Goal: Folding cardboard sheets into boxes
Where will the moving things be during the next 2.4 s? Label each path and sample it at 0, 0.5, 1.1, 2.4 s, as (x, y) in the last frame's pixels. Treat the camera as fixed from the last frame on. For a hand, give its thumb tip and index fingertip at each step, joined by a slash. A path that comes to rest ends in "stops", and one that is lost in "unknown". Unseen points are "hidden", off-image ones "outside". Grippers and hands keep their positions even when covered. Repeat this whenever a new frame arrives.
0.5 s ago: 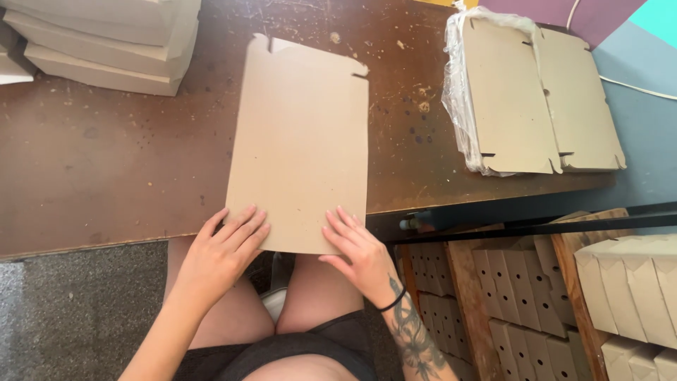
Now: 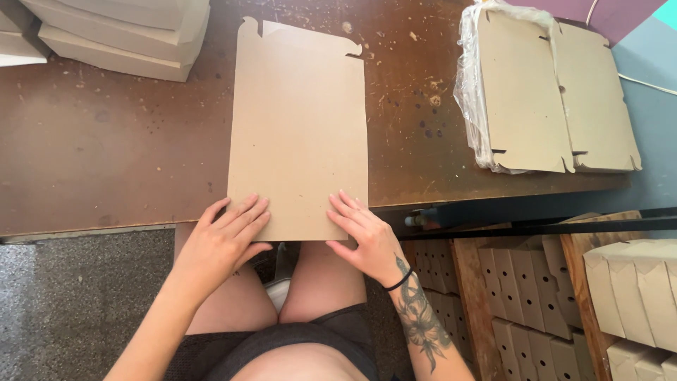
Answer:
flat die-cut cardboard sheet: (299, 135) (299, 124) (300, 125) (323, 129)
left hand: (268, 244)/(271, 214) (269, 206)/(249, 207) (273, 216)/(262, 220) (283, 199)/(280, 199)
right hand: (324, 242)/(324, 213) (320, 205)/(341, 206) (332, 213)/(333, 213) (355, 213)/(356, 214)

